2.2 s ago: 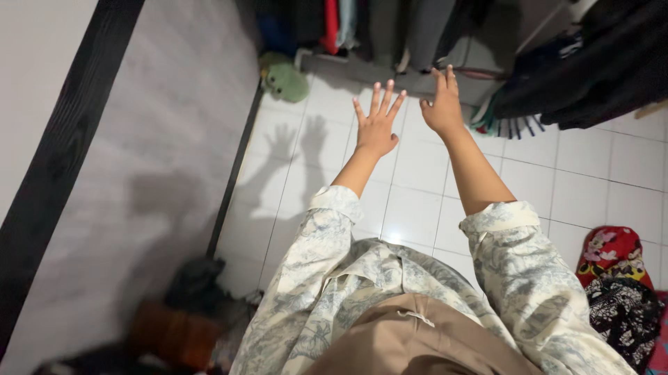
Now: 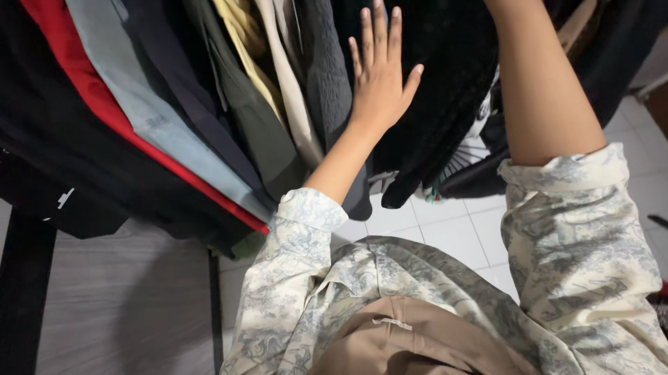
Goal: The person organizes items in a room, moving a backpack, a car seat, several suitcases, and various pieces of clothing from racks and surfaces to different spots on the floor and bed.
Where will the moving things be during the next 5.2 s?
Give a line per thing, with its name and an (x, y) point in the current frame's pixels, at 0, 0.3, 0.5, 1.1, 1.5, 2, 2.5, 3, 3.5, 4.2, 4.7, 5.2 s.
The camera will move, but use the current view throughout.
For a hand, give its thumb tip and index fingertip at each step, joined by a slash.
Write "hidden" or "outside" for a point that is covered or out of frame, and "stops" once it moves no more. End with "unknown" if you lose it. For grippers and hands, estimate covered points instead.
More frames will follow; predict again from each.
black garments on hangers: hidden (460, 168) (458, 215) (414, 295) (376, 348) outside outside outside outside outside outside outside
left hand: (420, 65)/(394, 13) (439, 172)/(434, 129) (436, 215)/(429, 176) (392, 305)/(369, 284) outside outside outside outside unknown

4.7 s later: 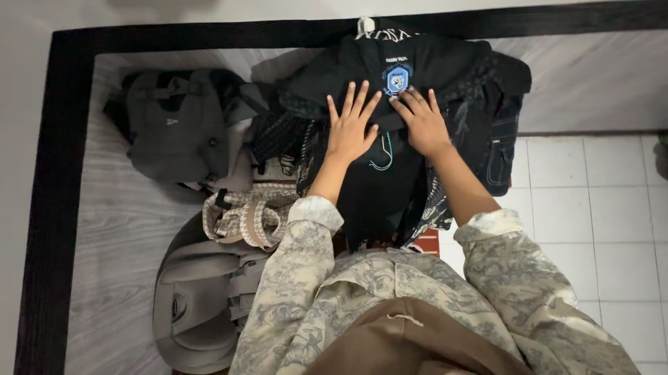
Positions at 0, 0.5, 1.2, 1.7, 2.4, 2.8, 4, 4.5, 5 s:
black garments on hangers: (381, 177) (370, 156) stops
left hand: (375, 128)/(377, 94) (483, 164)/(501, 128) outside outside outside outside outside outside outside
right hand: (411, 125)/(394, 101) (480, 170)/(495, 144) outside outside outside outside unknown

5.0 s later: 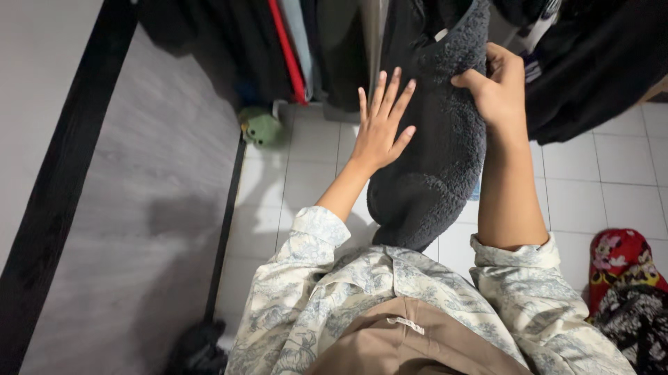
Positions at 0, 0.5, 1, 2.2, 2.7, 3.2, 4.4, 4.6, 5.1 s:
gray fleece and blue garment on hangers: (430, 135) (382, 217) (336, 332) outside outside outside outside outside outside
left hand: (417, 128)/(412, 82) (386, 215)/(354, 180) (377, 325)/(321, 325) outside outside outside outside outside outside
right hand: (460, 78)/(459, 61) (393, 196)/(376, 175) (359, 371)/(335, 366) outside outside outside outside outside outside

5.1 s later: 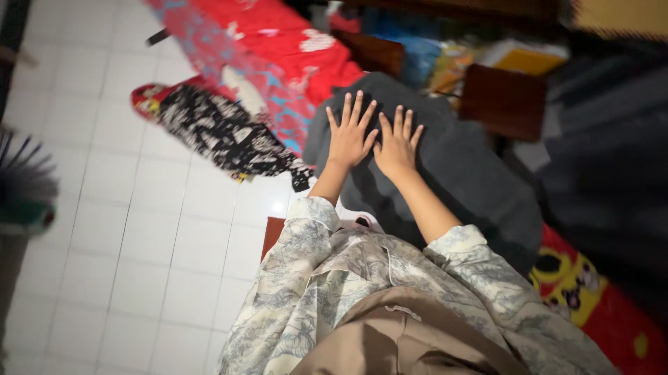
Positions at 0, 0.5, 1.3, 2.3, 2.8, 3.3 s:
left hand: (377, 133)/(374, 103) (247, 169)/(229, 146) (38, 287)/(2, 288) outside outside outside
right hand: (375, 143)/(384, 114) (260, 174)/(249, 144) (45, 275)/(19, 262) outside unknown

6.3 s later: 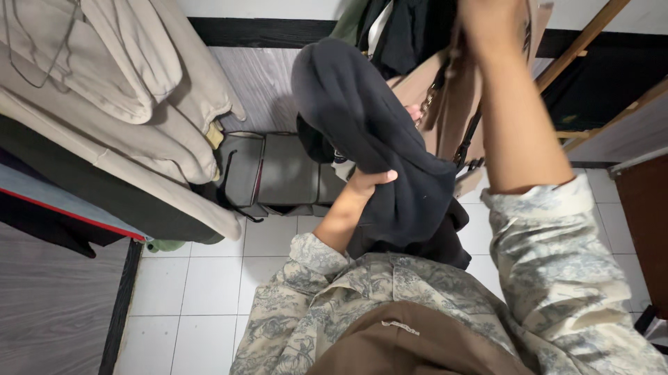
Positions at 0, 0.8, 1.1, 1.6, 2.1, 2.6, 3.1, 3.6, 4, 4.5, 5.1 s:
dark charcoal hoodie: (386, 151) (412, 167) (430, 206) (490, 287) outside outside outside outside outside outside outside
bunch of tan and black handbags: (454, 109) (528, 176) (563, 267) outside outside outside outside outside outside hidden hidden
left hand: (398, 177)/(408, 107) (432, 227)/(463, 179) (455, 272)/(495, 238) outside outside outside outside unknown

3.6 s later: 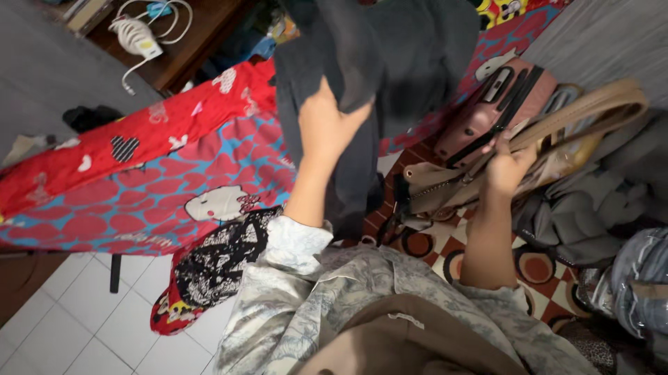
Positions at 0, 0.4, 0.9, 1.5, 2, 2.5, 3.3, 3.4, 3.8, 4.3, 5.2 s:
dark charcoal hoodie: (336, 104) (361, 57) (334, 79) (322, 65) stops
bunch of tan and black handbags: (459, 185) (483, 112) (489, 57) (576, 61) outside outside (646, 12) (641, 18) (638, 23) (637, 34) (632, 33)
left hand: (371, 98)/(332, 72) outside (390, 62)/(374, 12) (483, 77)/(513, 36) (606, 53)/(623, 4) (630, 16)/outside (584, 56)/(593, 20) (580, 56)/(590, 20) (574, 46)/(581, 15) (569, 63)/(575, 34) (520, 52)/(527, 16)
right hand: (505, 131)/(515, 125) (525, 82)/(535, 80) (536, 40)/(542, 38) outside outside outside (660, 29)/(660, 37) (649, 36)/(653, 44) (646, 68)/(638, 77) (597, 85)/(590, 94) (535, 42)/(554, 14)

